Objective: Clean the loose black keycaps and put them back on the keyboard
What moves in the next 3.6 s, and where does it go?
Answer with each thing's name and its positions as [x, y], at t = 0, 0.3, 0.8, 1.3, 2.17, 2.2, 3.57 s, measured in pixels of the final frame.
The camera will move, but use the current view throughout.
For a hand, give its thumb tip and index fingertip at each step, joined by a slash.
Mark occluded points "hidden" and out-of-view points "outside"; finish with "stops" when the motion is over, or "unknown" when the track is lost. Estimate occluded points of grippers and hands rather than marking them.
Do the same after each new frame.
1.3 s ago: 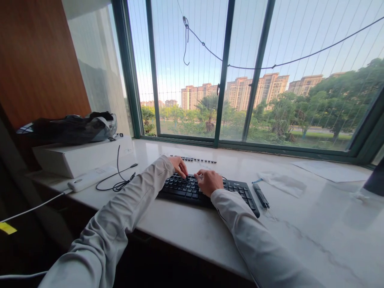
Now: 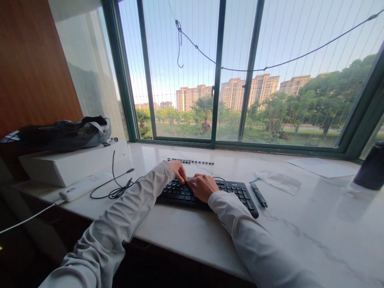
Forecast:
white cleaning wipe: [201, 172] [201, 172] [202, 172] [201, 172] [202, 171] [201, 171] [208, 166]
right hand: [190, 183]/[187, 184] [190, 184]/[189, 186] [190, 184]/[189, 187] [191, 185]/[190, 188] [192, 183]/[190, 185] [192, 182]/[191, 185] [215, 169]/[213, 165]

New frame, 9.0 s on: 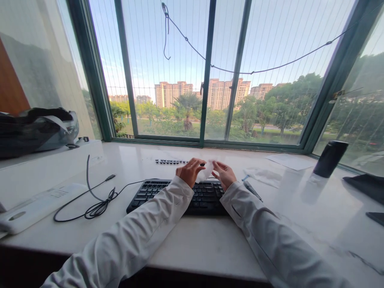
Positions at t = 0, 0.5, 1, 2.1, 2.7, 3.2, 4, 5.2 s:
white cleaning wipe: [207, 170] [207, 167] [203, 182] stops
left hand: [205, 167]/[205, 163] [207, 170]/[205, 164] [206, 176]/[207, 165] [206, 174]/[204, 165] [207, 173]/[206, 165] [203, 171]/[205, 162] [205, 175]/[206, 165] [207, 170]/[206, 168]
right hand: [213, 162]/[211, 161] [214, 159]/[207, 159] [204, 172]/[201, 171] [206, 170]/[205, 169] [208, 166]/[208, 165] [205, 170]/[203, 169] [202, 173]/[200, 171] [206, 170]/[208, 169]

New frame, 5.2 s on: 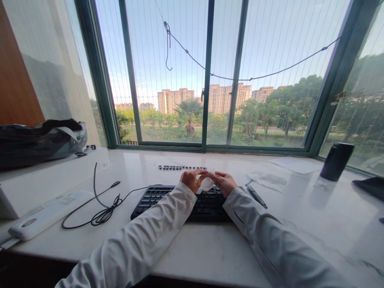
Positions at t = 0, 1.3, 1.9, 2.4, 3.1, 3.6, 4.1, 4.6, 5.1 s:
white cleaning wipe: [206, 184] hidden [213, 193] stops
black keycap: hidden [203, 170] [182, 187] [182, 192] stops
left hand: [209, 175]/[208, 173] [204, 172]/[203, 169] [184, 188]/[183, 185] stops

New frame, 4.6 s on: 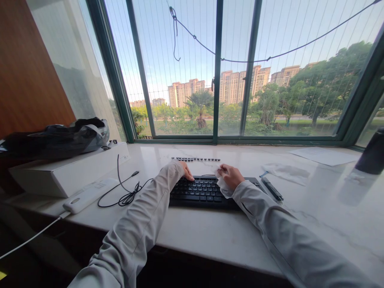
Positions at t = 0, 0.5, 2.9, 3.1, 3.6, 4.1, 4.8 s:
white cleaning wipe: [224, 186] [224, 185] [220, 175] [221, 179] [220, 182] stops
left hand: [195, 180]/[191, 178] [196, 184]/[190, 177] [217, 166]/[218, 163] [217, 167]/[218, 164] [217, 167]/[216, 162] [218, 169]/[216, 161] [220, 171]/[218, 163]
right hand: [219, 171]/[219, 174] [219, 171]/[218, 174] [225, 158]/[220, 159] [223, 157]/[216, 161] [217, 168]/[215, 167] [217, 166]/[214, 169] [219, 166]/[216, 164]

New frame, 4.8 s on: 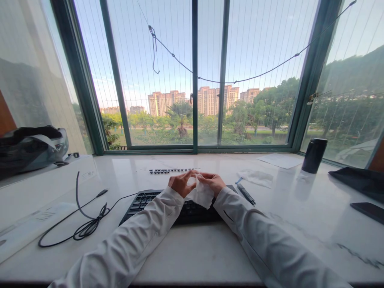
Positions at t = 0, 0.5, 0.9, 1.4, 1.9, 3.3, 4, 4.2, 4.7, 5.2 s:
left hand: [199, 182]/[197, 174] [197, 180]/[197, 173] [198, 180]/[199, 172] [196, 178]/[197, 168] [199, 181]/[197, 169] [199, 180]/[196, 171] [198, 180]/[197, 167] stops

